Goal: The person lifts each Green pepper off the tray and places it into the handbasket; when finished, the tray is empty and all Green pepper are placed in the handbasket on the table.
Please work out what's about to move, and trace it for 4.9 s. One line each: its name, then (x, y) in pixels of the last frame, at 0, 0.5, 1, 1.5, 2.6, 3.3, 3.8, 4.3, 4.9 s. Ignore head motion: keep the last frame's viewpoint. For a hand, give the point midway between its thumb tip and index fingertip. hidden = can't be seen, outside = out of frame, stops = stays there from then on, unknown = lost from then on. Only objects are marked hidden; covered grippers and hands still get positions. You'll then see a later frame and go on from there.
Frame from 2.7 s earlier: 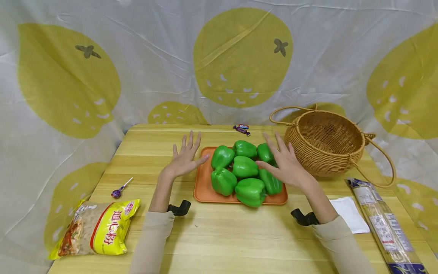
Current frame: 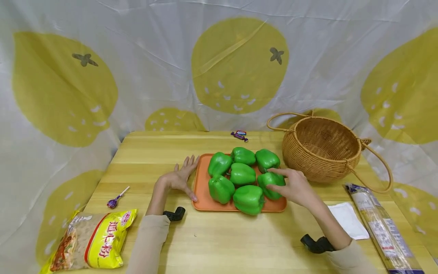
green bell pepper: (272, 185) (300, 132) (313, 127) (314, 137) (314, 145) (310, 147) stops
green bell pepper: (248, 199) (248, 199) (248, 199) (248, 199) (248, 199) (248, 199) (248, 199) (248, 200) (259, 187)
right hand: (264, 178) (302, 123) (316, 116) (315, 126) (312, 134) (296, 129) (253, 188) (241, 202) (253, 189)

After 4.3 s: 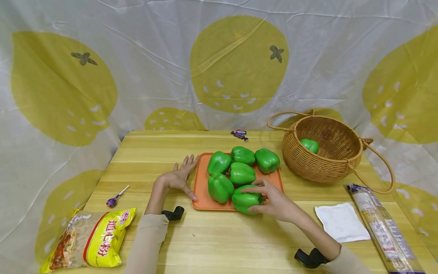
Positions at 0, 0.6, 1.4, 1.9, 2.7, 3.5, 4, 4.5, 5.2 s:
green bell pepper: (247, 199) (257, 187) (298, 125) (322, 125) (326, 137) (326, 143) (321, 144) stops
right hand: (240, 202) (252, 189) (297, 123) (316, 121) (320, 129) (315, 137) (311, 121) (266, 133) (212, 194)

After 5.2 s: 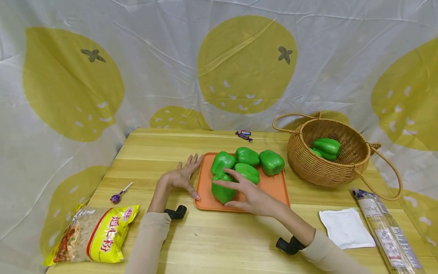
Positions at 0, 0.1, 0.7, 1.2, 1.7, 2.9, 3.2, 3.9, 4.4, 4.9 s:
green bell pepper: (222, 189) (221, 188) (216, 184) (214, 186) (213, 186) (242, 176) (268, 164) (308, 135) (326, 132) (324, 137)
right hand: (216, 194) (212, 198) (206, 193) (205, 196) (202, 194) (237, 181) (262, 166) (306, 133) (320, 128) (314, 131)

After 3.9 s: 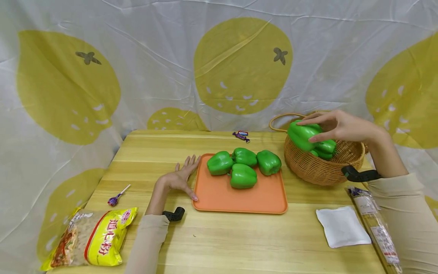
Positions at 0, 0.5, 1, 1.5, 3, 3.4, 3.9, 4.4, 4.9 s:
green bell pepper: (304, 135) (321, 132) (319, 137) (313, 139) (307, 138) stops
green bell pepper: (243, 176) (243, 176) (243, 176) (243, 176) (241, 177) (240, 178) (243, 182) (253, 193) (272, 188)
right hand: (302, 133) (315, 128) (310, 131) (307, 132) (230, 182) (229, 184) (232, 186) (241, 197) (260, 189)

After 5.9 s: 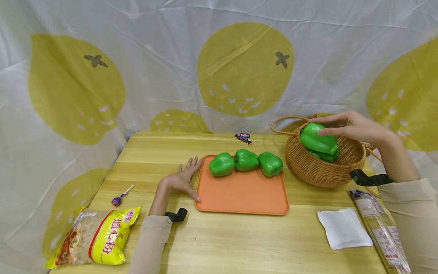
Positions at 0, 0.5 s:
green bell pepper: (318, 139) (331, 140)

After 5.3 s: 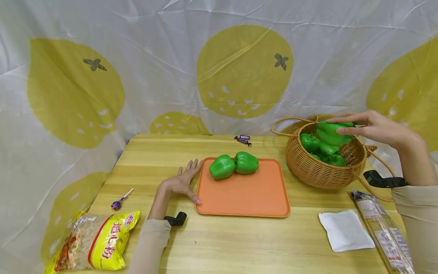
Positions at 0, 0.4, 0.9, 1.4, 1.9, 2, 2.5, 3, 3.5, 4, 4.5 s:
green bell pepper: (335, 132) (336, 142) (330, 149) stops
green bell pepper: (246, 163) (246, 163) (246, 163) (246, 163) (246, 163) (246, 163) (246, 163) (246, 163) (249, 166) (256, 166) (280, 148)
right hand: (329, 127) (329, 134) (320, 143) (312, 143) (285, 134) (271, 138) (239, 157) (236, 162) (238, 165) (247, 162) (274, 144)

